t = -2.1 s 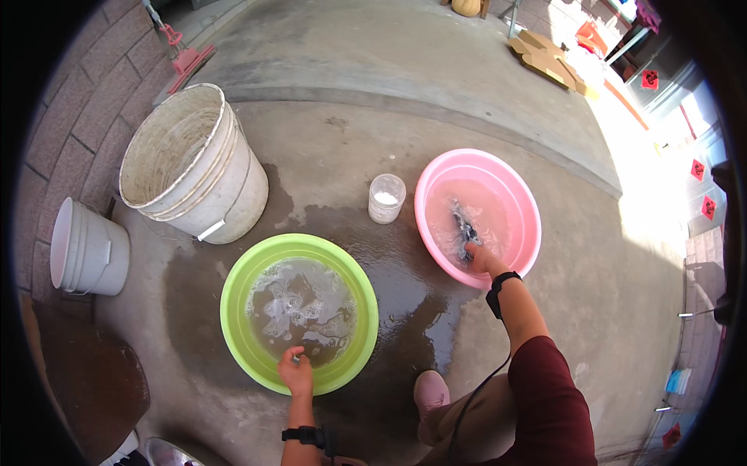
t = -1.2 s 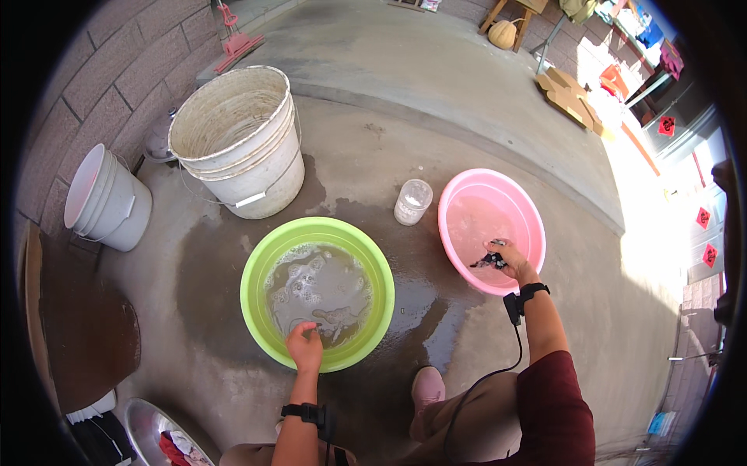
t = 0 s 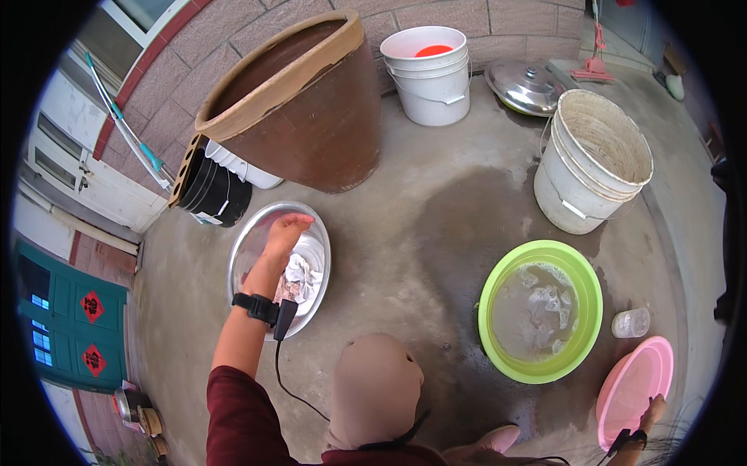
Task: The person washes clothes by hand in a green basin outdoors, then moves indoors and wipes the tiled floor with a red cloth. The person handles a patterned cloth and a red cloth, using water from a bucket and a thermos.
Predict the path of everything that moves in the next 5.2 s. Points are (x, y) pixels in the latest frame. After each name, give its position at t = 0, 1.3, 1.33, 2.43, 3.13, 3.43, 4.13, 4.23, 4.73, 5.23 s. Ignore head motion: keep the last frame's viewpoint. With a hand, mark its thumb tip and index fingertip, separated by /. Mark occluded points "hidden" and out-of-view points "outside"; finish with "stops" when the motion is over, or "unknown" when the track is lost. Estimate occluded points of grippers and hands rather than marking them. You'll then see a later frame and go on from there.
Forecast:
black and white patterned cloth: hidden (579, 339) (576, 339) (584, 339) (460, 254) (401, 252) (526, 333) (533, 324) (521, 345) (525, 336)
red cloth: hidden (263, 266) (261, 263) (538, 324) (525, 334) (525, 331) (572, 295) (568, 299) (535, 310) (548, 319)
left hand: (307, 225)/(312, 222) (251, 272)/(252, 267) (245, 268)/(246, 261) (501, 306)/(516, 297) (474, 229)/(471, 239) (427, 243)/(416, 251) (537, 329)/(532, 270) (546, 325)/(543, 278) (530, 322)/(537, 310) (537, 335)/(540, 310)
right hand: (660, 397)/(654, 403) (571, 330)/(575, 338) (567, 328)/(570, 336) (588, 325)/(582, 326) (514, 349)/(526, 334) (537, 329)/(536, 330) (609, 283)/(593, 271) (602, 285)/(586, 274) (563, 307)/(545, 302) (564, 308)/(557, 301)

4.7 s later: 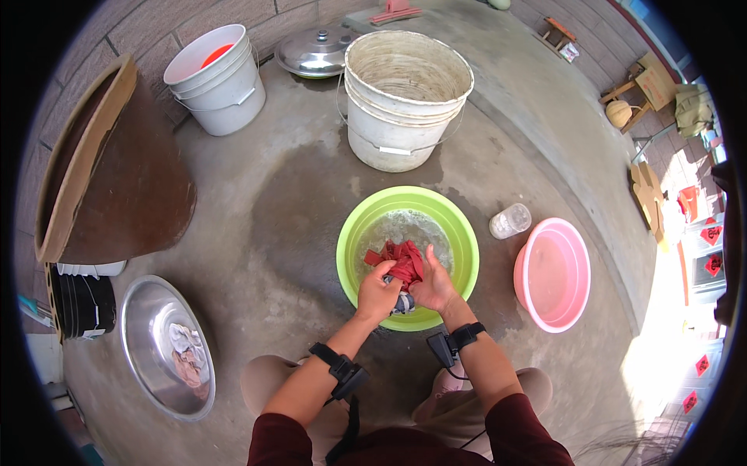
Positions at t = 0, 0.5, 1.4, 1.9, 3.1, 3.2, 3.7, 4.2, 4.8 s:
black and white patterned cloth: (403, 302) (400, 293) (408, 309) hidden hidden (414, 324) (388, 334) (551, 316) (694, 271)
red cloth: (399, 262) (417, 263) (413, 274) (417, 273) (420, 296) (432, 287) (505, 324) (631, 403) (660, 449)
left hand: (398, 277)/(400, 263) (411, 287)/(402, 263) (411, 283)/(412, 285) (418, 298)/(411, 257) (417, 328)/(413, 290) (428, 323)/(406, 288) (395, 330)/(388, 319) (570, 290)/(558, 284) (690, 228)/(693, 263)
right hand: (425, 247)/(406, 250) (428, 246)/(418, 243) (434, 246)/(406, 252) (421, 261)/(406, 255) (420, 274)/(416, 283) (440, 265)/(434, 274) (515, 290)/(505, 302) (645, 374)/(635, 384) (670, 430)/(664, 437)

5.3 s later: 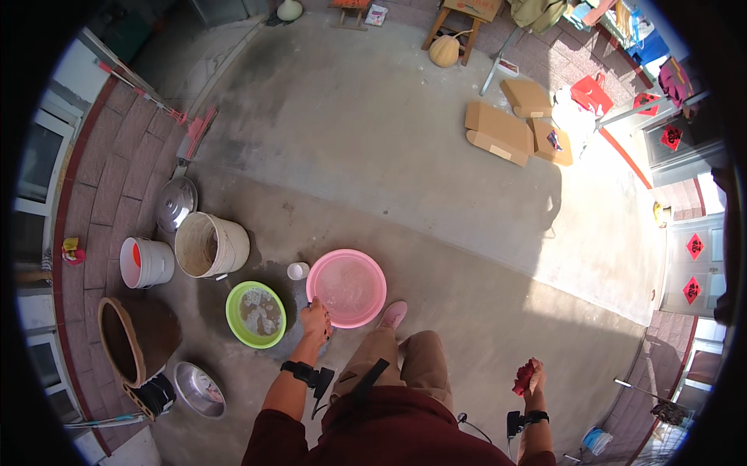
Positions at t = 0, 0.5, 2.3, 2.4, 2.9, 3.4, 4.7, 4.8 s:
black and white patterned cloth: (317, 320) hidden hidden hidden (181, 73) hidden (159, 6) outside
red cloth: (525, 377) (550, 259) outside outside outside outside outside outside
left hand: (315, 296)/(321, 312) (311, 264)/(321, 274) (221, 92)/(223, 96) (213, 81)/(215, 81) (173, 52)/(174, 57) (160, 49)/(163, 49) (147, 3)/(149, 4) (147, 6)/(148, 6)
right hand: (534, 358)/(530, 364) (545, 241)/(543, 246) outside outside outside (161, 2)/(163, 4) outside outside

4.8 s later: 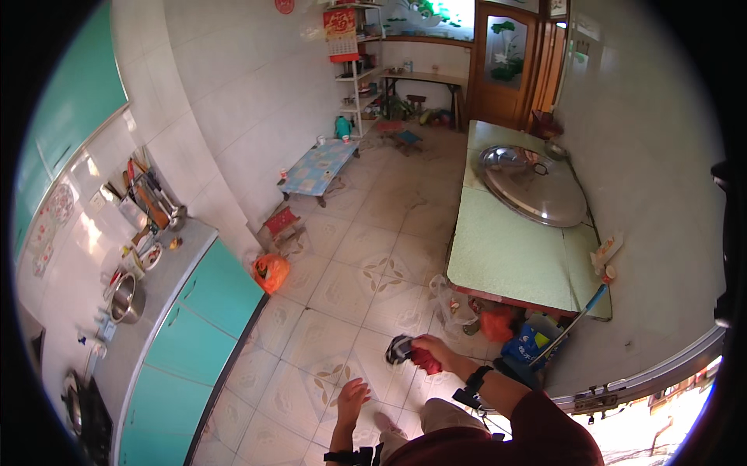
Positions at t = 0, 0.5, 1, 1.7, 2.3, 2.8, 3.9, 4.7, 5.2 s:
black and white patterned cloth: (399, 348) (498, 257) (505, 266) (505, 266) (505, 266) (505, 266) hidden hidden hidden
red cloth: (426, 359) (505, 271) (439, 265) (409, 278) (412, 245) (430, 221) (393, 144) (390, 124) (367, 118)
left hand: (364, 388)/(361, 380) (299, 410)/(299, 410) (313, 385)/(309, 382) (308, 436)/(304, 435) (319, 413)/(316, 416) (297, 289)/(296, 293) (326, 229)/(327, 233) (349, 170)/(349, 175) (352, 137)/(352, 142)
right hand: (414, 341)/(412, 344) (511, 251)/(506, 256) (437, 244)/(432, 256) (413, 255)/(404, 264) (417, 231)/(410, 234) (439, 211)/(432, 214) (397, 136)/(395, 142) (388, 118)/(389, 124) (363, 115)/(364, 119)

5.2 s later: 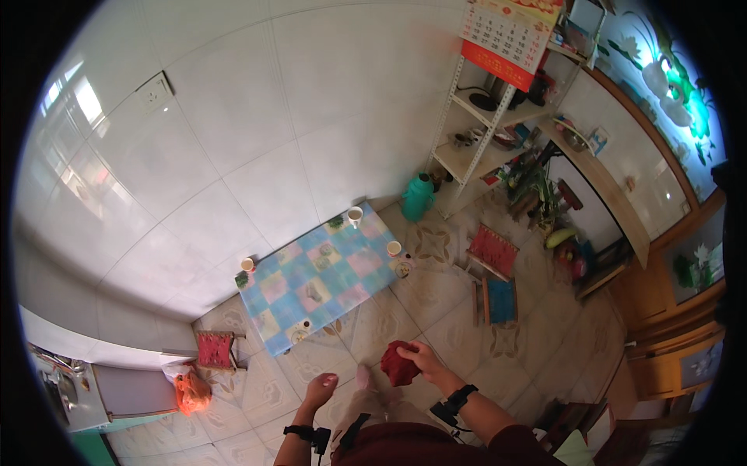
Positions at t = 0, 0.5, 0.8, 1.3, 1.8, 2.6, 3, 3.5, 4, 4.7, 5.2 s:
red cloth: (399, 363) (360, 354) (371, 345) (366, 344) (381, 325) (375, 324) (365, 322) (365, 322) (364, 322) (361, 324) (372, 327)
low table with pastel checkered top: (319, 277) (319, 277) (319, 277) (319, 277) (319, 277) (332, 276) (329, 280) (330, 278) (328, 283) (327, 281) (337, 270)
left hand: (336, 377)/(335, 378) (337, 340)/(359, 339) (358, 333)/(360, 335) (350, 337)/(356, 336) (368, 319)/(368, 318) (363, 324)/(362, 320) (353, 324)/(355, 319) (352, 323)/(355, 319) (353, 325)/(355, 321) (349, 326)/(352, 325) (361, 327)/(364, 325)
right hand: (399, 348)/(399, 347) (363, 343)/(358, 339) (401, 312)/(397, 312) (436, 255)/(437, 261) (428, 238)/(431, 243) (390, 231)/(389, 239) (389, 230)/(386, 235) (388, 232)/(385, 236) (387, 235)/(383, 239) stops

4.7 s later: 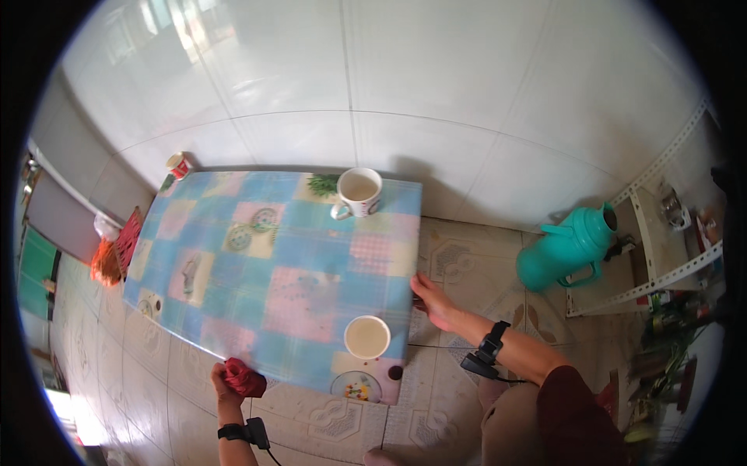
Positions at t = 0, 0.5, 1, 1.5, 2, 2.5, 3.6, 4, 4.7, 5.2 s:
red cloth: (244, 379) (249, 400) (357, 449) (438, 357) (478, 280) (484, 261) (542, 306) (542, 309) (518, 312) (512, 323)
low table with pastel checkered top: (263, 271) (270, 267) (279, 263) stops
teal thermos: (566, 248) (566, 248) (566, 248) (566, 248) (566, 248) (566, 248) (566, 248) (584, 246) (560, 254) (517, 262)
left hand: (221, 365)/(227, 368) (230, 386)/(242, 385) (362, 444)/(366, 433) (449, 362)/(436, 332) (417, 380)/(427, 364) (414, 379)/(421, 366) (456, 353)/(465, 343) (459, 356)/(468, 347) (471, 334)/(477, 325) (446, 350)/(445, 325)
right hand: (412, 277)/(403, 275) (411, 287)/(404, 280) (431, 346)/(432, 346) (450, 358)/(438, 350) (485, 263)/(486, 263) (474, 276)/(481, 256) (588, 281)/(586, 283) (573, 278)/(572, 277) (519, 297)/(518, 291) (480, 337)/(473, 309)

